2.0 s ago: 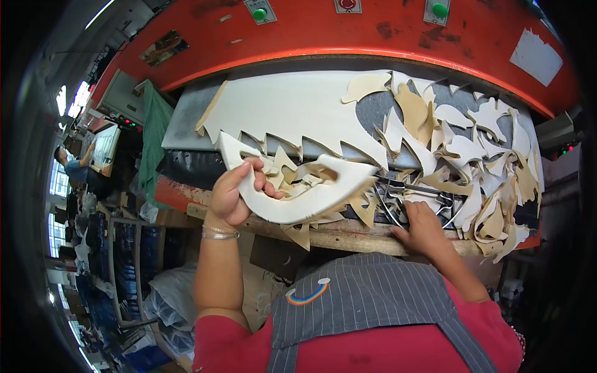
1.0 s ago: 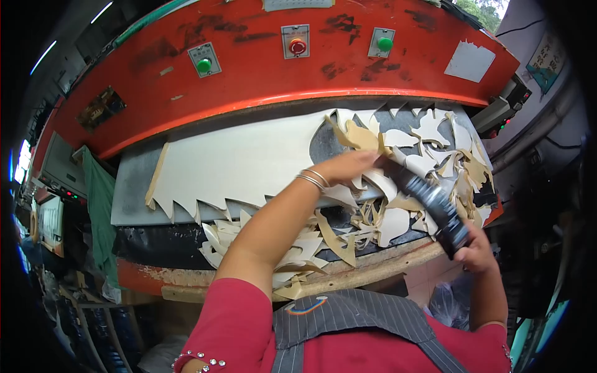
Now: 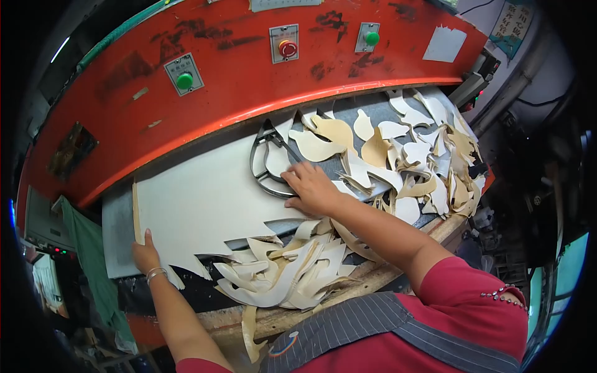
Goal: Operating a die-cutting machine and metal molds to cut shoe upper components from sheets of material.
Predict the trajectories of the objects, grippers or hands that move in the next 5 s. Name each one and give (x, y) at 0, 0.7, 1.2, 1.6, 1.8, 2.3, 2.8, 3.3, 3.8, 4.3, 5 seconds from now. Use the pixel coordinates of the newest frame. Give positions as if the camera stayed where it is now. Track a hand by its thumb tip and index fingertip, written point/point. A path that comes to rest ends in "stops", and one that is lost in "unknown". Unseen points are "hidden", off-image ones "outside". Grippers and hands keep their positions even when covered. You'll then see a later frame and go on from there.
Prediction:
curved metal cutting die: (276, 161) (283, 166) (279, 165) (282, 162) (282, 161) (280, 172) (289, 185) (282, 186) (286, 169) (286, 166) (285, 164)
left hand: (150, 231)/(140, 243) (253, 183)/(242, 169) (245, 178)/(238, 162) (244, 175)/(238, 159) (245, 175)/(238, 158) (245, 176)/(237, 164) (249, 182)/(246, 191) (248, 179)/(245, 187) (271, 229)/(265, 204) (270, 221)/(264, 197) (253, 178)/(240, 164)
right hand: (290, 205)/(287, 173) (310, 210)/(307, 179) (309, 210)/(304, 180) (307, 210)/(303, 182) (307, 210)/(303, 182) (311, 208)/(305, 181) (311, 205)/(305, 179) (308, 208)/(304, 182) (306, 204)/(302, 189) (310, 200)/(312, 193) (310, 206)/(308, 197)

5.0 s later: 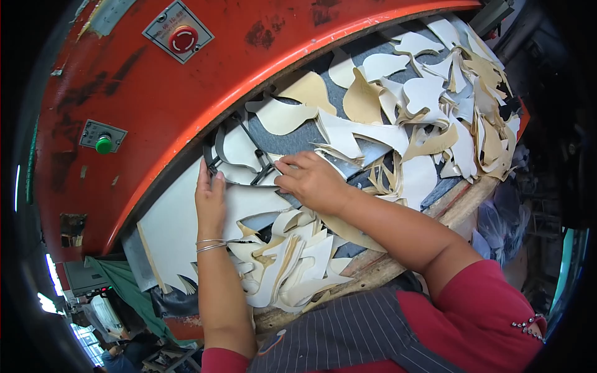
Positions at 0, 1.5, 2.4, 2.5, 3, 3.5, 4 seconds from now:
curved metal cutting die: (240, 155) hidden hidden hidden (265, 275) (269, 276) (298, 224)
left hand: (220, 173)/(208, 158) (140, 306)/(146, 298) (272, 257)/(265, 258) (276, 259)/(270, 260) (280, 302)/(276, 290) (258, 215)/(245, 199) (255, 217)/(239, 200)

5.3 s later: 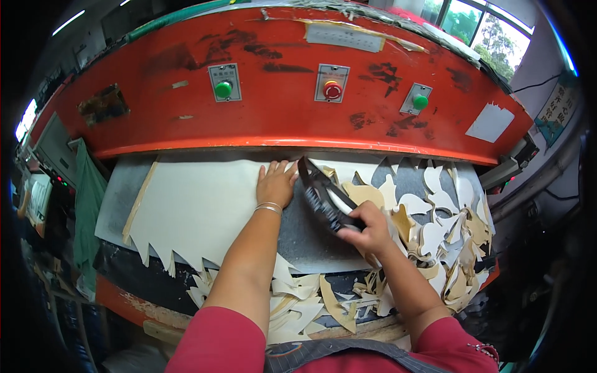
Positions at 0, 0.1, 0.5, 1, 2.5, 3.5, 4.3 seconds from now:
curved metal cutting die: (328, 200) (321, 211) (328, 213) (403, 218) (423, 335) (404, 339) (411, 338)
left hand: (294, 176)/(295, 162) (291, 176)/(295, 163) (288, 176)/(293, 163) (295, 174)/(293, 163) (374, 345)/(373, 321) (386, 364)/(374, 339) (372, 349)/(376, 321)
right hand: (342, 233)/(351, 221) (331, 247)/(343, 227) (289, 206)/(309, 182) (388, 224)/(404, 195) (379, 345)/(381, 293) (364, 347)/(376, 309) (394, 357)/(376, 320)

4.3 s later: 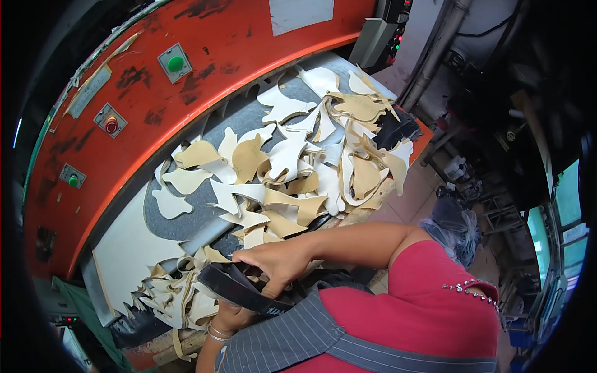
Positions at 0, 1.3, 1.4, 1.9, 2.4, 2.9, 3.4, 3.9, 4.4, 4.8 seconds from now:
curved metal cutting die: (244, 289) (273, 230) (268, 234) (294, 190) (251, 224) stops
bundle of cut white shoe uppers: (179, 294) (179, 294) (179, 294) (179, 294) (179, 294) (179, 294) (179, 294) (179, 294) (179, 294) (177, 306)
stack of curved white cut pieces: hidden (236, 306) (230, 300) outside outside outside outside (162, 307) (181, 300) (186, 298)
left hand: (265, 300)/(255, 272) (223, 292)/(220, 273) (218, 297)/(223, 278) outside outside unknown
right hand: (269, 307)/(240, 274) (274, 283)/(248, 252) (270, 282)/(246, 248) (319, 235)/(287, 185) (261, 241)/(234, 205) (211, 289)/(215, 283) (267, 267)/(250, 257) (268, 271)/(254, 254) (178, 296)/(185, 276) (171, 310)/(191, 285)

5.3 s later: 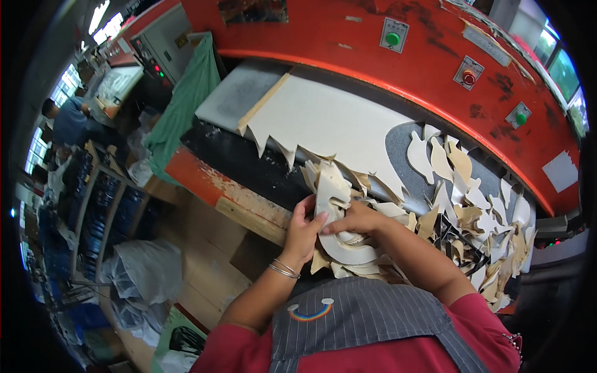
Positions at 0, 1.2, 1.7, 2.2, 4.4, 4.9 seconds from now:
bundle of cut white shoe uppers: (343, 219) (449, 224) (450, 223) (435, 185) outside outside
left hand: (326, 213)/(319, 196) (355, 209)/(339, 201) (365, 211)/(358, 201) (408, 191)/(419, 176) outside outside
right hand: (328, 231)/(324, 209) (454, 241)/(438, 217) (454, 245)/(433, 221) (427, 216)/(412, 179) outside outside

